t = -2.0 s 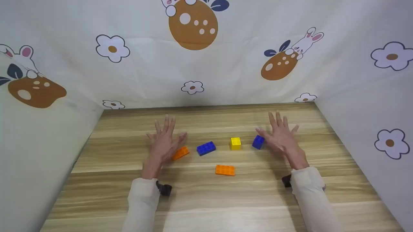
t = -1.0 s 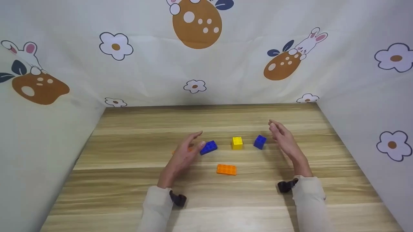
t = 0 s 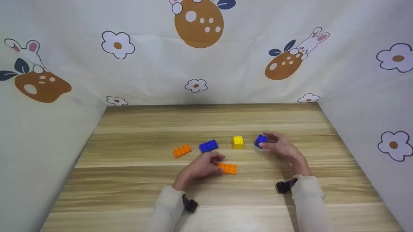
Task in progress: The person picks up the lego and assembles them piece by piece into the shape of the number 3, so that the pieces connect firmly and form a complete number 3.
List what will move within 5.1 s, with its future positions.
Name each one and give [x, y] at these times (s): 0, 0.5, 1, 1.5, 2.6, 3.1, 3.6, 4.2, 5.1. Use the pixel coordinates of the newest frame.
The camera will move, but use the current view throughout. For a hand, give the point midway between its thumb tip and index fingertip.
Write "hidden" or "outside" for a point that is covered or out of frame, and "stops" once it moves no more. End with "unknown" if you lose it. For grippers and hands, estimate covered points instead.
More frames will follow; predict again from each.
small square blue lego brick: [260, 141] [260, 141] [256, 137] [247, 140] [234, 160] [232, 163] stops
left hand: [222, 166] [222, 169] [221, 170] [221, 170] [220, 168] [220, 169] [220, 169] [220, 168] [210, 151]
right hand: [259, 140] [259, 142] [255, 138] [245, 142] [233, 163] stops

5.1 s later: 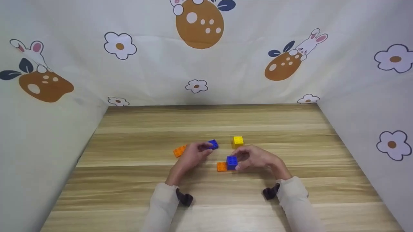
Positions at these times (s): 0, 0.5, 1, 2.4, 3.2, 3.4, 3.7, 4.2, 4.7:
long blue lego brick: [211, 144] [211, 144] [209, 146] [221, 148] [227, 157] stops
left hand: [210, 150] [202, 144] [202, 147] [213, 149] [220, 158] stops

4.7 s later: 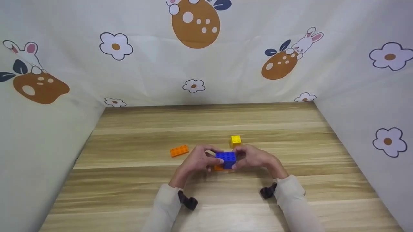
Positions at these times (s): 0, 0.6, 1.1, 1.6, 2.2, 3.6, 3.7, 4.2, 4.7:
right hand: [230, 165] [229, 166] [229, 166] [230, 166] [229, 165] [234, 131] [235, 134] [234, 140] [232, 142]

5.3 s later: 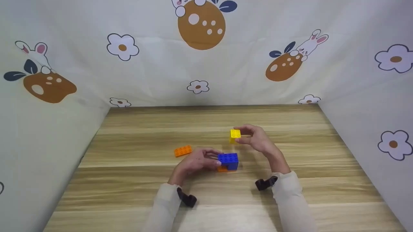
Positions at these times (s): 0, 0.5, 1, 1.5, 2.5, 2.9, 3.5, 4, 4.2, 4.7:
square yellow lego brick: [235, 136] [232, 139] [235, 146] [234, 151] stops
left hand: [219, 160] [219, 161] [219, 160] [219, 161] [219, 160] [219, 161] [216, 157] [194, 145] [184, 144] [175, 147]
right hand: [231, 136] [229, 139] [232, 146] [231, 152] [232, 157] stops

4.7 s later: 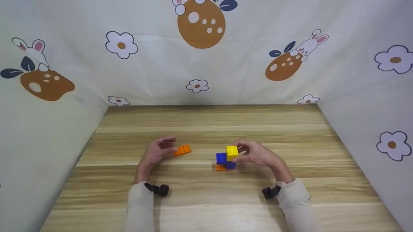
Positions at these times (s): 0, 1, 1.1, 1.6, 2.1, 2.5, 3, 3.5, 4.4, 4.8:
flat orange lego plate: [183, 150] [182, 150] [182, 150] [181, 147] [189, 138] [196, 134] [208, 132] [224, 140] [227, 146] [227, 146]
left hand: [174, 146] [175, 151] [175, 151] [174, 148] [181, 141] [188, 136] [199, 134] [216, 141] [221, 145] [221, 146]

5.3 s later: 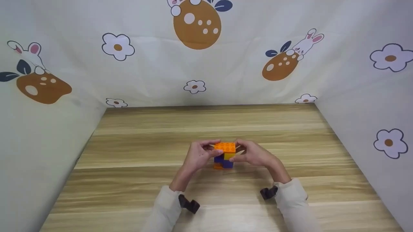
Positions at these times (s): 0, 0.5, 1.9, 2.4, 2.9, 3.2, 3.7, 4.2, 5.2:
small square blue lego brick: [228, 165] [228, 165] [227, 166] [227, 165] [227, 165] [227, 166] [226, 162] [228, 153] [228, 153]
long blue lego brick: [221, 159] [221, 159] [220, 160] [220, 160] [220, 160] [220, 161] [220, 155] [223, 144] [223, 145]
square yellow lego brick: [230, 156] [229, 156] [229, 156] [228, 156] [228, 156] [229, 156] [229, 149] [229, 135] [227, 137]
flat orange lego plate: [225, 148] [224, 148] [224, 148] [224, 148] [223, 147] [224, 148] [224, 140] [224, 127] [223, 131]
right hand: [227, 157] [226, 157] [226, 157] [226, 157] [226, 157] [225, 160] [224, 153] [228, 142] [227, 150]

